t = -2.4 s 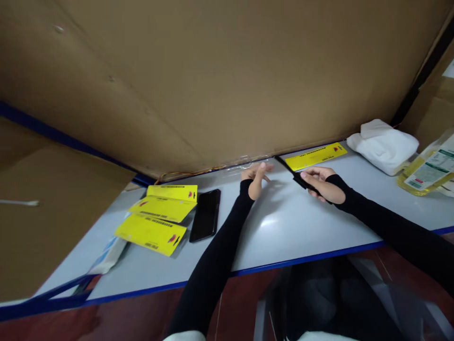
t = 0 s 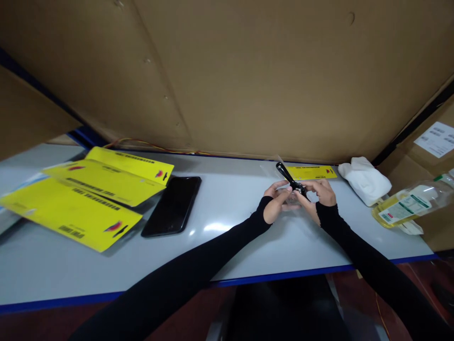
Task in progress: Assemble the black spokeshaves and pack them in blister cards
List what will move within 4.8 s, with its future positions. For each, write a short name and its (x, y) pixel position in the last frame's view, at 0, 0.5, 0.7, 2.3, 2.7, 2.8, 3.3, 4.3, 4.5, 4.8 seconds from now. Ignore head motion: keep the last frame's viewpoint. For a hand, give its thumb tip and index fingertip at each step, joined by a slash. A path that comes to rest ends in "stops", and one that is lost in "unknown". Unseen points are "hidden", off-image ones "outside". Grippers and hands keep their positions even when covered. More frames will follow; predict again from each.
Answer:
black spokeshave: (296, 187) (294, 198) (291, 194) (271, 184) (273, 227) (272, 233) (265, 240) (275, 237) (277, 230) hidden
clear plastic blister: (289, 185) (290, 193) (290, 194) (268, 185) (267, 231) (263, 237) (256, 244) (263, 245) (268, 240) hidden
yellow backing card: (311, 172) (311, 172) (311, 172) hidden (322, 191) (329, 202) (341, 214) (305, 211) (304, 194) (279, 219)
left hand: (296, 188)/(288, 185) (297, 198)/(288, 188) (291, 194)/(287, 184) (278, 180)/(269, 173) (283, 230)/(285, 221) (280, 239)/(288, 231) (280, 233)/(283, 221) (300, 213)/(299, 214) (296, 194)/(297, 208) (290, 187)/(295, 197)
right hand: (297, 191)/(298, 187) (293, 206)/(292, 194) (299, 199)/(300, 190) unknown

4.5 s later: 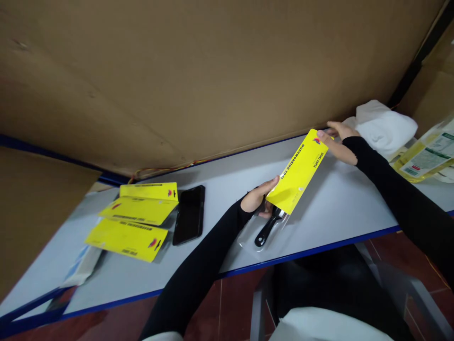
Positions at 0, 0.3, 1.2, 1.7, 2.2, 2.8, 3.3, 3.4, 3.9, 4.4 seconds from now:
black spokeshave: (275, 217) hidden hidden hidden hidden hidden (237, 181) (258, 178) (273, 176) (292, 190)
clear plastic blister: (264, 230) hidden hidden hidden hidden (233, 227) (236, 183) (257, 181) (273, 177) (245, 177)
yellow backing card: (299, 171) (277, 204) (281, 188) (278, 178) (279, 185) (280, 193) (321, 130) (308, 138) stops
left hand: (282, 177)/(297, 188) (278, 170)/(292, 177) (282, 177)/(278, 172) (278, 172)/(274, 166) (278, 177)/(281, 168) (272, 199)/(285, 182) (240, 179)/(249, 157) (261, 177)/(263, 149) (285, 188)/(274, 153) (242, 173)/(244, 151)
right hand: (313, 134)/(322, 128) (287, 174)/(289, 158) (287, 181)/(289, 164) (288, 192)/(290, 163) (285, 175)/(295, 158) (300, 155)/(310, 153) (352, 111)/(358, 113) (327, 128)/(337, 121) (282, 165)/(285, 160) (273, 174)/(278, 178)

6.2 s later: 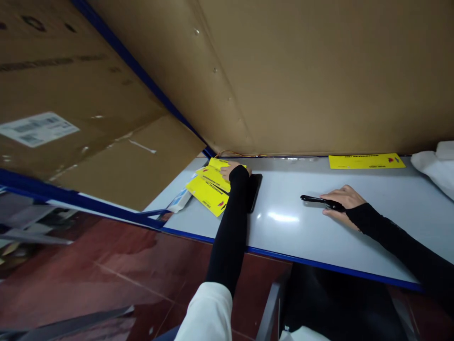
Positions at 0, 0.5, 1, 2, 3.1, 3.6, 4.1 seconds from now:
black spokeshave: (332, 204) (331, 206) (360, 217) stops
yellow backing card: (221, 165) (255, 149) (308, 126) (326, 224) (338, 208) (372, 179) (384, 161)
black spokeshave: hidden hidden hidden hidden (298, 236) (320, 213) (315, 201)
clear plastic blister: hidden hidden hidden hidden (291, 243) (299, 229) (308, 205)
right hand: (324, 210)/(318, 199) (321, 213)/(319, 202) (385, 147)/(345, 168) (348, 188)/(354, 180) (364, 168)/(376, 168) (417, 146)/(425, 154) (438, 159)/(437, 151)

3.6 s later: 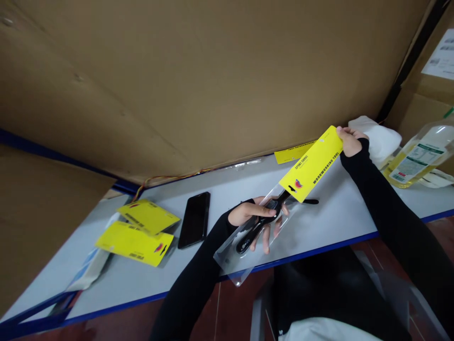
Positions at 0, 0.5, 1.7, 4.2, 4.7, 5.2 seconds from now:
yellow backing card: (312, 163) (318, 144) (303, 151) stops
yellow backing card: (148, 216) (148, 216) (148, 216) (148, 211) (149, 194) (150, 173)
black spokeshave: (268, 212) (264, 201) (277, 197) (289, 193) stops
clear plastic blister: (252, 237) (258, 207) (260, 188) (237, 165) stops
left hand: (277, 212)/(289, 207) (270, 197)/(280, 189) (259, 176)/(257, 172) (170, 203)/(143, 203) unknown
right hand: (335, 127)/(342, 132) (352, 133)/(350, 127) (268, 168)/(267, 186) (285, 205)/(285, 194) stops

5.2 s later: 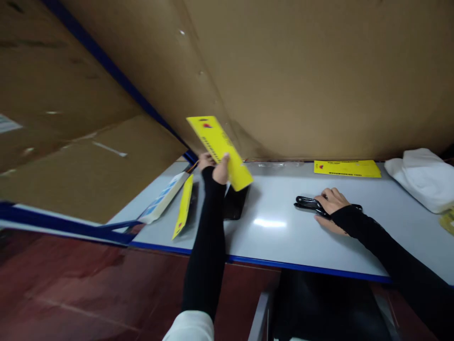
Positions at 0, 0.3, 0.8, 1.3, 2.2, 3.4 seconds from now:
yellow backing card: (219, 152) (287, 182) (290, 185) (302, 231) (343, 169) (371, 176)
black spokeshave: hidden hidden hidden hidden (299, 217) (335, 189)
clear plastic blister: hidden hidden hidden hidden (293, 218) (285, 177)
left hand: (228, 155)/(223, 154) (294, 176)/(290, 174) (297, 180)/(295, 178) (305, 227)/(314, 224) (303, 208)/(316, 202) (288, 165)/(287, 167)
right hand: (315, 215)/(315, 202) (314, 218)/(311, 197) (300, 217)/(303, 206) (321, 196)/(330, 186) (381, 149)/(386, 155) (323, 178)/(318, 180)

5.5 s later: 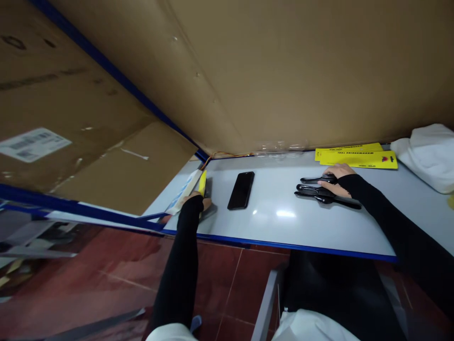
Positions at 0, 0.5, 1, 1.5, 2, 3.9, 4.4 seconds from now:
yellow backing card: hidden (238, 170) (313, 184) (316, 191) (323, 180) (350, 155) (351, 154)
black spokeshave: hidden hidden hidden hidden (292, 208) (270, 160) (311, 171)
clear plastic blister: hidden hidden hidden hidden (289, 207) (273, 158) (309, 171)
right hand: (319, 182)/(324, 179) (320, 154)/(321, 161) (330, 159)/(335, 152) (328, 166)/(337, 162) (341, 154)/(349, 154) (374, 140)/(386, 145) unknown

